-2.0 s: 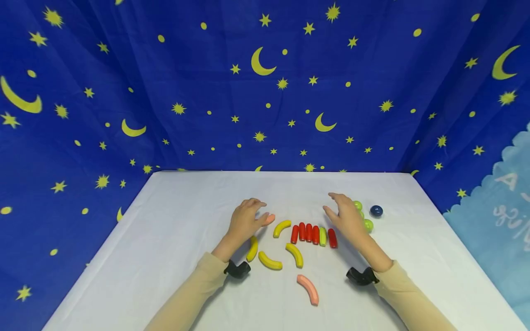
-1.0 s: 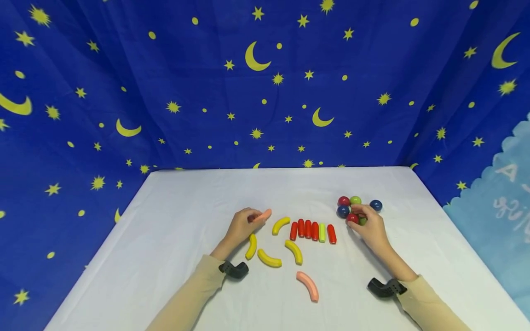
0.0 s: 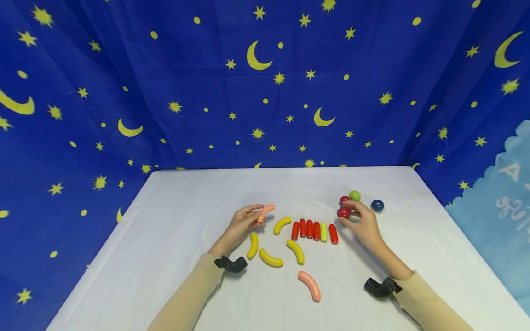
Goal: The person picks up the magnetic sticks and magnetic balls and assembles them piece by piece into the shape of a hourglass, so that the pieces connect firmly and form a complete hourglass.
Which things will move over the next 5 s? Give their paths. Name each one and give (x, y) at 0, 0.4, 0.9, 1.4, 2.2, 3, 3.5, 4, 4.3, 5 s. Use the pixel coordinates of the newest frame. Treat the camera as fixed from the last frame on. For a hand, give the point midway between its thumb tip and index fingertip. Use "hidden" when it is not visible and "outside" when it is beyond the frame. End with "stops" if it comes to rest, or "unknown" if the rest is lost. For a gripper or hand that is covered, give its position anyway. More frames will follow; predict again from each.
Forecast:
pink curved magnetic stick: (265, 211) (268, 213) (273, 218) (268, 229) (265, 235) (263, 231) (260, 231) stops
red magnetic ball: (344, 213) (313, 209) (289, 211) (281, 215) (273, 216) (265, 212) (263, 212) stops
yellow curved magnetic stick: (281, 223) (281, 223) (281, 223) (281, 223) (281, 223) (281, 222) (285, 211) (281, 205) (280, 208) (276, 209)
left hand: (260, 210) (264, 212) (268, 217) (270, 219) (269, 217) (261, 213) stops
right hand: (340, 211) (309, 206) (285, 210) (279, 215) (281, 214) (283, 218) (287, 211) (284, 206) (282, 207) (279, 209)

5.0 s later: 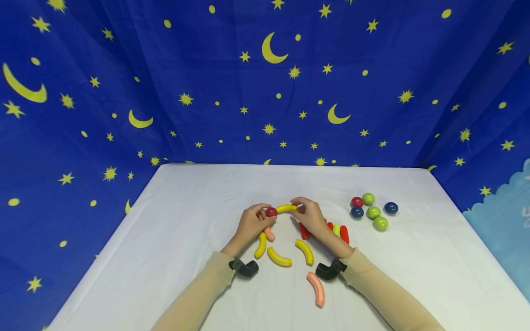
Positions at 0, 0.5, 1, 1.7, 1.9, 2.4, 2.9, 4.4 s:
pink curved magnetic stick: (269, 234) (265, 228) (263, 226) (265, 225) (266, 224) (271, 226) (273, 228) (280, 230)
red magnetic ball: (271, 212) (264, 207) (261, 205) (261, 206) (262, 206) (263, 208) (265, 209) (268, 215)
yellow curved magnetic stick: (287, 208) (279, 204) stops
dark blue magnetic ball: (357, 212) (357, 212) (355, 213) (353, 213) (345, 211) (305, 201) (294, 201) (291, 200)
left hand: (272, 213) (264, 208) (261, 206) (263, 204) (263, 205) (265, 208) (268, 208) (271, 214)
right hand: (289, 208) (299, 200) (341, 199) (348, 211) (340, 208) (302, 200) (288, 201) (337, 201)

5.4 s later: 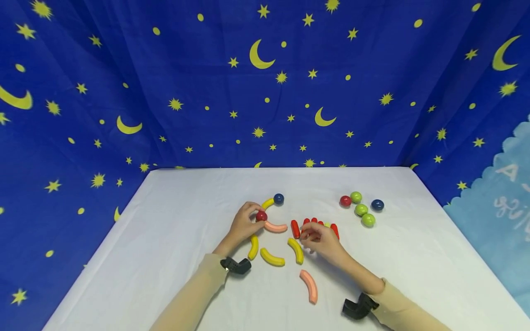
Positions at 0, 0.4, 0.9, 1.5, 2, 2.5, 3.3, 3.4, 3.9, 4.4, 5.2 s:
yellow curved magnetic stick: (297, 250) (296, 250) (297, 250) (289, 206) (287, 200) (287, 200) (285, 196) stops
red magnetic ball: (345, 201) (345, 201) (345, 201) (345, 201) (345, 201) (345, 201) (345, 201) (345, 201) (339, 202) (304, 202) (290, 207)
right hand: (299, 238) (292, 246) (293, 248) (285, 205) (284, 198) (286, 197) (337, 195) (338, 197) (332, 200) (300, 201) (289, 203)

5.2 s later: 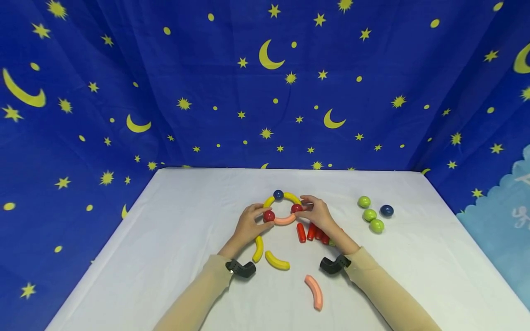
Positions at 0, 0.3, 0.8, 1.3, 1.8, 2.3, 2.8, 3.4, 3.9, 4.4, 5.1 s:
pink curved magnetic stick: (285, 221) (285, 221) (283, 221) (288, 222) (290, 221) (291, 219) (291, 218) (292, 217) stops
red magnetic ball: (269, 216) (268, 215) (267, 213) (274, 220) (275, 220) (276, 220) (277, 220) stops
yellow curved magnetic stick: (269, 201) (269, 201) (269, 200) (267, 205) (267, 205) (267, 206) (266, 211) stops
dark blue magnetic ball: (278, 195) (278, 194) (279, 193) (274, 196) (272, 197) (271, 197) (268, 198) stops
yellow curved magnetic stick: (292, 198) (291, 198) (292, 199) (288, 198) (287, 198) (285, 197) (282, 197) stops
red magnetic ball: (296, 210) (297, 210) (296, 212) (298, 208) (297, 206) (297, 204) (294, 203) (293, 202) stops
red straight magnetic stick: (301, 233) (301, 233) (301, 233) (301, 233) (301, 233) (302, 232) (302, 205) (296, 193) stops
red straight magnetic stick: (311, 232) (311, 232) (311, 232) (311, 232) (311, 232) (311, 232) (311, 232) (311, 232) (311, 232) (312, 232) (309, 217)
right hand: (296, 205) (295, 208) (294, 209) (296, 207) (300, 207) (297, 217) (300, 197) (294, 190) (304, 197) (306, 216) (305, 207)

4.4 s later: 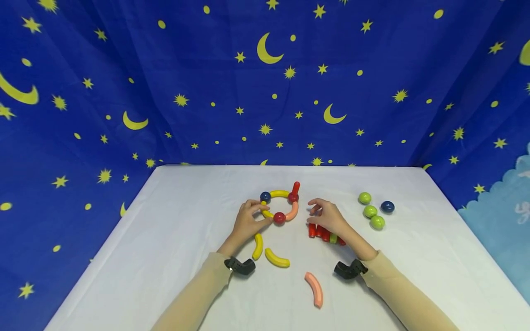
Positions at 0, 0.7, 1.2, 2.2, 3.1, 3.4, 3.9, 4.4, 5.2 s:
pink curved magnetic stick: (293, 212) (293, 211) (294, 212) (290, 206) (289, 195) (291, 197) (286, 197) (279, 194) (284, 195)
red magnetic ball: (280, 218) (281, 218) (282, 219) (283, 218) (298, 207) (304, 206) (299, 201) (294, 196) (298, 198)
yellow curved magnetic stick: (266, 211) (266, 211) (267, 212) (270, 219) (287, 218) (298, 220) (297, 221) (297, 213) hidden
dark blue magnetic ball: (265, 197) (265, 197) (264, 199) (260, 209) (270, 214) (282, 221) stops
yellow curved magnetic stick: (280, 194) (280, 193) (279, 193) (270, 194) (267, 200) (271, 208) (273, 213) stops
red magnetic ball: (293, 198) (293, 196) (292, 197) (284, 194) (277, 191) (276, 197) (275, 199) (266, 200) (270, 199)
red straight magnetic stick: (296, 188) (296, 187) (295, 186) (286, 184) (277, 181) (276, 186) (275, 187) (265, 189) (269, 188)
red straight magnetic stick: (312, 229) (309, 214) (292, 209) (284, 208) (300, 197) (306, 195) (306, 190) (296, 187) (300, 188)
red straight magnetic stick: (320, 231) (320, 231) hidden hidden (320, 225) (321, 216) (293, 209) (285, 211) (287, 210)
right hand: (306, 213) (305, 204) (289, 199) (290, 200) (315, 215) (316, 207) (290, 204) (281, 209) (282, 212)

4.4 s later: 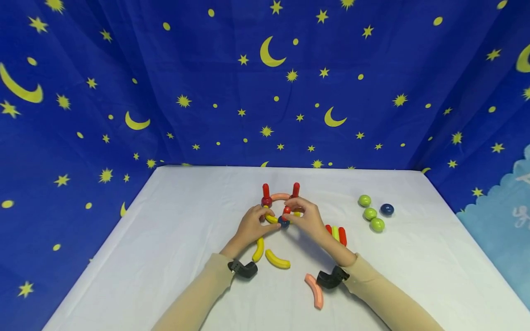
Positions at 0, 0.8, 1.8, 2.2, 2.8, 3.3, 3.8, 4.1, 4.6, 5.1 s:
red magnetic ball: (295, 198) (299, 200) (299, 200) (295, 199) (290, 197) (289, 197) (289, 197) (287, 198) stops
yellow curved magnetic stick: (297, 214) hidden (299, 215) (298, 213) (300, 209) (297, 203) hidden hidden hidden hidden
dark blue magnetic ball: (283, 222) (285, 222) (286, 222) (286, 222) (294, 222) (297, 221) stops
yellow curved magnetic stick: (269, 217) (272, 216) (272, 215) (272, 217) (277, 222) (280, 224) (281, 223) (283, 225) stops
red magnetic ball: (267, 201) (271, 201) (271, 200) (267, 203) (267, 208) (268, 211) (269, 211) (271, 213) (264, 217) (266, 217)
red straight magnetic stick: (266, 190) (270, 189) (270, 189) (267, 191) (265, 198) (266, 201) (267, 202) (270, 203) (278, 206) (277, 208)
red straight magnetic stick: (287, 212) (288, 211) (288, 211) (287, 210) (295, 210) (298, 211) (298, 211) (299, 207) (295, 207) (293, 209)
green magnetic ball: (377, 225) (377, 225) (377, 223) (378, 226) (355, 211) (303, 196) (300, 198) (298, 196) (290, 198) (287, 199)
left hand: (275, 221) (275, 219) (274, 216) (273, 221) (274, 222) (276, 223) (266, 216) (268, 208) (274, 210) (275, 212)
right hand: (282, 210) (283, 214) (371, 216) (377, 225) (353, 210) (301, 196) (297, 202) (295, 208) (292, 209) (289, 210)

